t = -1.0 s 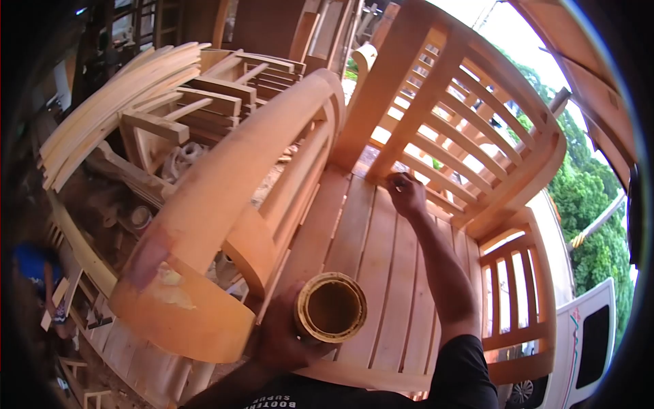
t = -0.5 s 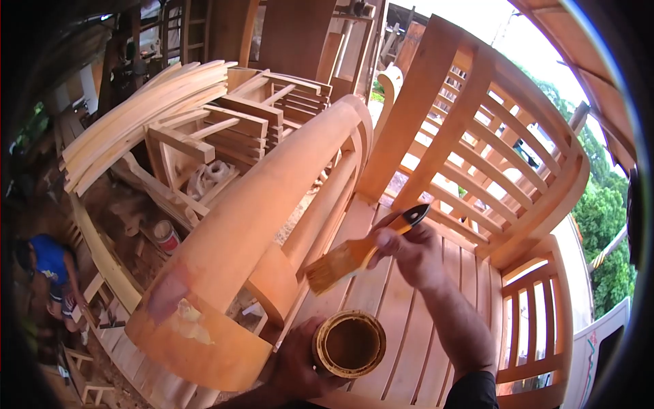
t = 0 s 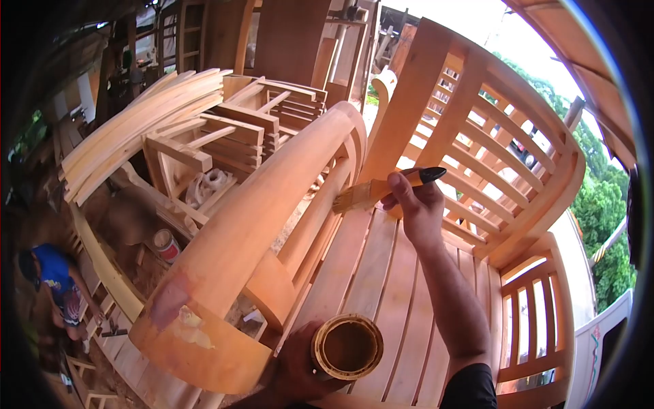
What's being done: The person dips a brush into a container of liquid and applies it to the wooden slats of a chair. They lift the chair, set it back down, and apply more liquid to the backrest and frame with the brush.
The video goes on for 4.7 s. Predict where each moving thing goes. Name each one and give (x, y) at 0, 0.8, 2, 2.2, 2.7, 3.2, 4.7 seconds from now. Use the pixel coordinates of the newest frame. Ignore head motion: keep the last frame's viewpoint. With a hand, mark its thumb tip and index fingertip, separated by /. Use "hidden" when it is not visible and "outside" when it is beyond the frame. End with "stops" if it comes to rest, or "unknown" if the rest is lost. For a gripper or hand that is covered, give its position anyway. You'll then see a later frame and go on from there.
orange paintbrush with black tip: (388, 188) (369, 188) (388, 329) (407, 326) (422, 322) (412, 342) (501, 254)
open can of wood stain: (346, 349) (346, 347) (345, 342) (345, 342) (345, 341) hidden (332, 338)
right hand: (394, 174)/(394, 178) (374, 176)/(379, 171) (393, 328)/(399, 323) (417, 321)/(421, 317) (435, 313)/(439, 312) (428, 355)/(427, 341) (523, 254)/(513, 257)

